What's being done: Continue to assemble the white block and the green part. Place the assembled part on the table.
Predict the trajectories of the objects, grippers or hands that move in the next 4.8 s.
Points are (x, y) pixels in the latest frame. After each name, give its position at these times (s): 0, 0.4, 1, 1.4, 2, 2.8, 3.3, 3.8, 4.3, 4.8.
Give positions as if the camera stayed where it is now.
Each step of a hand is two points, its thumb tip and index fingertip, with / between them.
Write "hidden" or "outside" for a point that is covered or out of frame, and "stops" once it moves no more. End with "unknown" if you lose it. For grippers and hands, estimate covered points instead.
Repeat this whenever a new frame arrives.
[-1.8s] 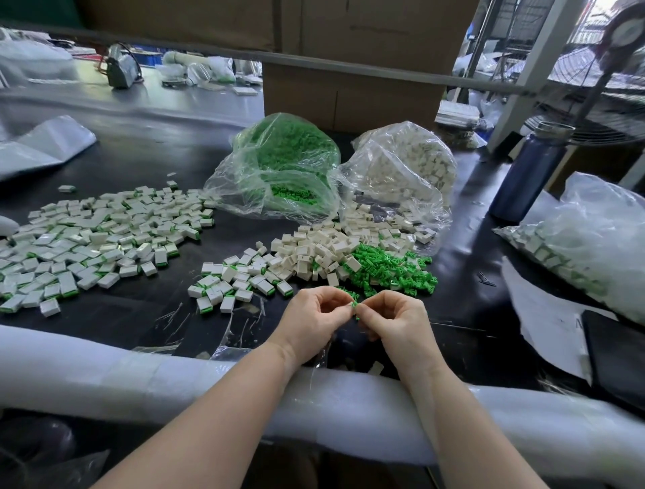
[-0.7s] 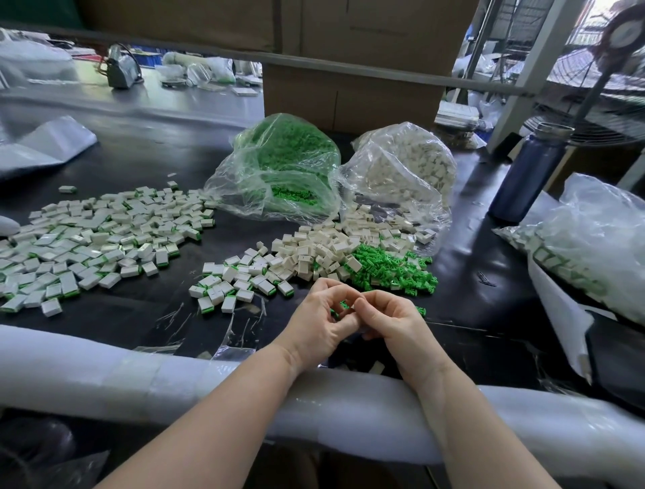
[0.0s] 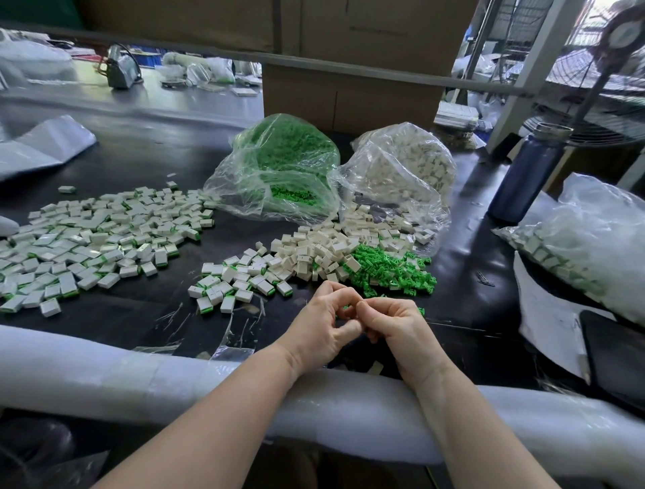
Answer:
white block: (353, 312) (353, 311) (353, 312) (354, 303) (347, 301) (275, 283) (271, 288) stops
small green clip: hidden hidden hidden (357, 303) (351, 301) (301, 296) (272, 293) stops
left hand: (360, 319)/(368, 315) (361, 321)/(368, 316) (362, 320)/(368, 317) (358, 304)/(360, 302) (355, 302)/(352, 301) (305, 291)/(285, 277) (347, 297)/(337, 268) (353, 300)/(341, 276) (334, 302)/(336, 299) (333, 292)/(338, 282)
right hand: (351, 305)/(341, 317) (353, 305)/(343, 317) (354, 304)/(342, 317) (357, 292)/(348, 299) (358, 298)/(357, 303) (390, 302)/(385, 289) (389, 307)/(383, 289) (378, 308)/(372, 293) (374, 310)/(372, 296) (376, 307)/(366, 299)

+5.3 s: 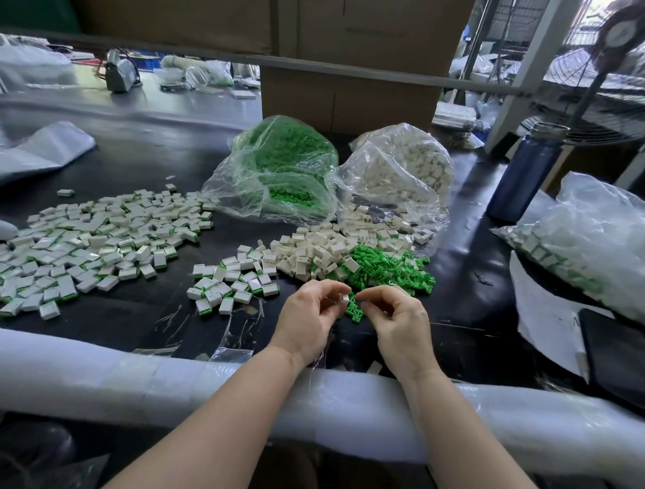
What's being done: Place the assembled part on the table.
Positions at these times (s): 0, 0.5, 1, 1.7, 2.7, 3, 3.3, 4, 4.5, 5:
white block: (345, 298) (341, 299) (347, 306) (349, 320) (348, 315) (348, 318) (349, 312) stops
small green clip: (359, 300) (360, 301) (353, 304) (354, 314) (354, 315) (354, 316) (356, 310) stops
left hand: (346, 301)/(352, 287) (347, 298)/(343, 295) (346, 300)/(350, 298) (349, 312)/(358, 312) (349, 305)/(355, 309) (348, 308)/(354, 309) (349, 304)/(355, 307) (353, 308)/(358, 311) (354, 309)/(357, 314) (352, 306)/(360, 303)
right hand: (361, 301)/(353, 296) (360, 301)/(363, 298) (350, 305)/(356, 307) (349, 319)/(358, 315) (356, 306)/(354, 314) (355, 309)/(355, 317) (356, 303)/(357, 312) (357, 302)/(356, 308) (353, 306)/(354, 314) (355, 294)/(348, 301)

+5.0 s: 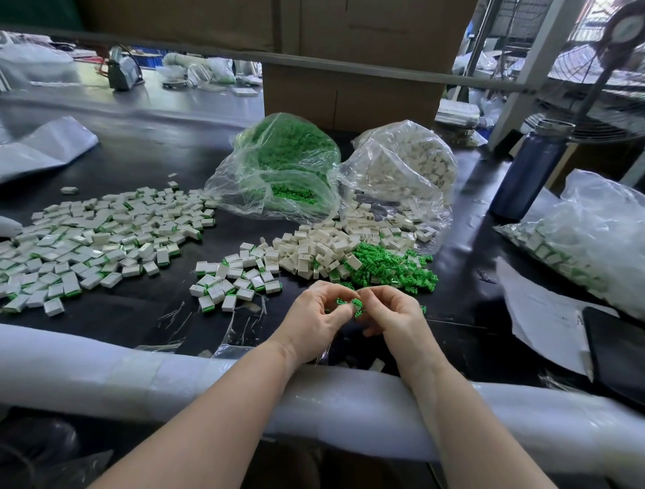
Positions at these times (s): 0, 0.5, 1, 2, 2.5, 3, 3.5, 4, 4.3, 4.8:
white block: (354, 305) (352, 308) (353, 310) (353, 310) (354, 311) (354, 300) (346, 300) (276, 282) hidden hidden
left hand: (355, 304)/(363, 301) (362, 309)/(368, 306) (356, 317)/(368, 311) (355, 314)/(367, 309) (359, 317)/(371, 313) (358, 301)/(360, 299) (351, 300)/(354, 294) (307, 288)/(295, 276) (302, 293)/(291, 284) (333, 291)/(320, 276)
right hand: (357, 291)/(350, 299) (350, 296)/(343, 312) (350, 303)/(344, 317) (350, 300)/(342, 313) (352, 302)/(348, 318) (356, 299)/(353, 296) (360, 296)/(361, 301) (385, 300)/(379, 291) (392, 303)/(382, 291) (399, 306)/(396, 281)

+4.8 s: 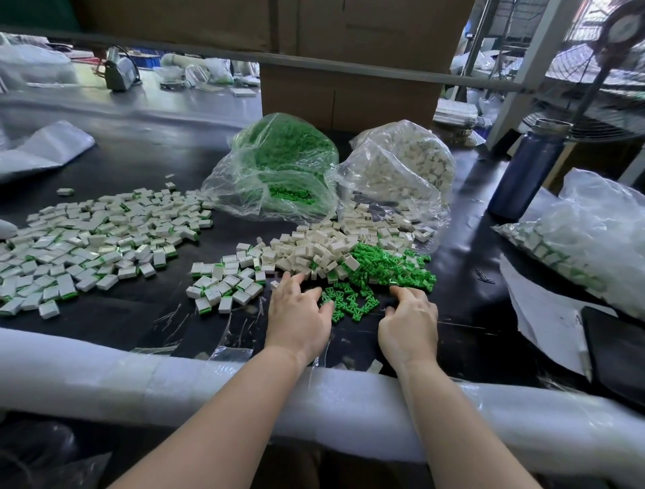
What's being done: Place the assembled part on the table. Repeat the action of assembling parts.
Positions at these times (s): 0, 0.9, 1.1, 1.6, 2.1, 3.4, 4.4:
bunch of white-and-green blocks: (230, 279) (230, 279) (230, 279) (230, 279) (230, 279) (215, 279) (190, 275)
left hand: (330, 292)/(318, 277) (334, 295)/(321, 286) (333, 296)/(320, 284) (320, 293)/(307, 275) (331, 299)/(326, 284) (291, 285)/(250, 265) (253, 266)/(227, 244)
right hand: (397, 307)/(394, 281) (392, 294)/(394, 272) (389, 297)/(388, 277) (388, 300)/(386, 283) (370, 300)/(366, 284) (367, 296)/(373, 287) (366, 296)/(373, 287)

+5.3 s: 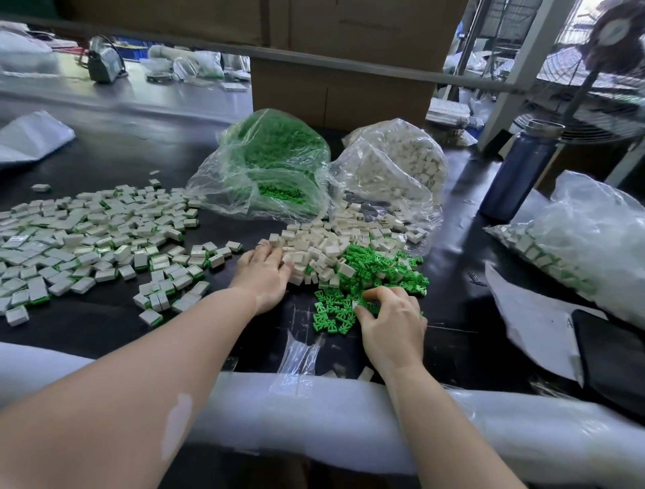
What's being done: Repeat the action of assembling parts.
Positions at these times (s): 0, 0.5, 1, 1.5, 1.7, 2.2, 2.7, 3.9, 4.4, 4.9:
bunch of plain white blocks: (301, 262) (311, 279) (311, 291) (304, 295) (312, 293) stops
left hand: (288, 257)/(280, 242) (307, 279)/(296, 259) (289, 285)/(296, 262) (263, 284)/(272, 271) (267, 290)/(273, 263) (268, 278)/(261, 274) (259, 270)/(254, 260) (265, 278)/(261, 269) (300, 285)/(293, 284) (294, 284)/(289, 278)

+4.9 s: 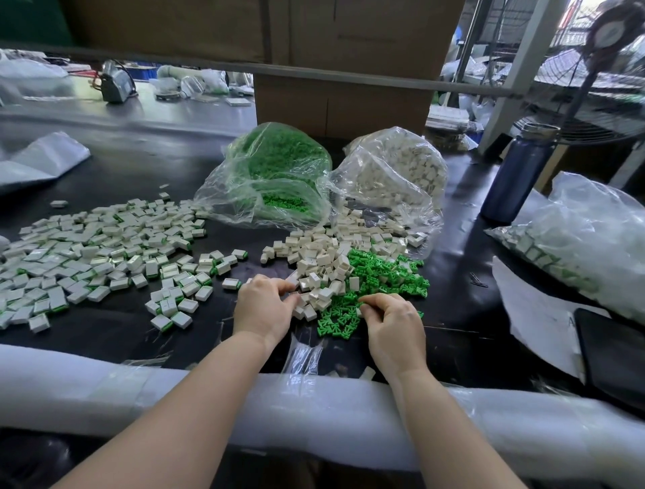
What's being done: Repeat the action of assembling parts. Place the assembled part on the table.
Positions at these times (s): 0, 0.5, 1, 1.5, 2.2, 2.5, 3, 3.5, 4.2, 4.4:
white block: (296, 289) (320, 282) (341, 305) (341, 309) (343, 319) (345, 323) (343, 308) (344, 311) (347, 309) (342, 312)
small green clip: (362, 305) (360, 300) (356, 299) (350, 308) (351, 310) (353, 314) (352, 308) (349, 311) (350, 308) (346, 311)
left hand: (297, 289)/(292, 283) (320, 283)/(333, 275) (337, 305)/(345, 297) (339, 308)/(344, 304) (340, 313)/(349, 312) (342, 318)/(353, 318) (347, 308)/(351, 304) (347, 309)/(351, 315) stops
right hand: (364, 299)/(358, 294) (363, 299)/(354, 292) (356, 302)/(351, 294) (349, 308)/(347, 306) (350, 318)/(351, 307) (348, 322)/(350, 311) (352, 303)/(349, 306) (349, 306)/(349, 314) (348, 306)/(351, 312) (343, 308)/(350, 317)

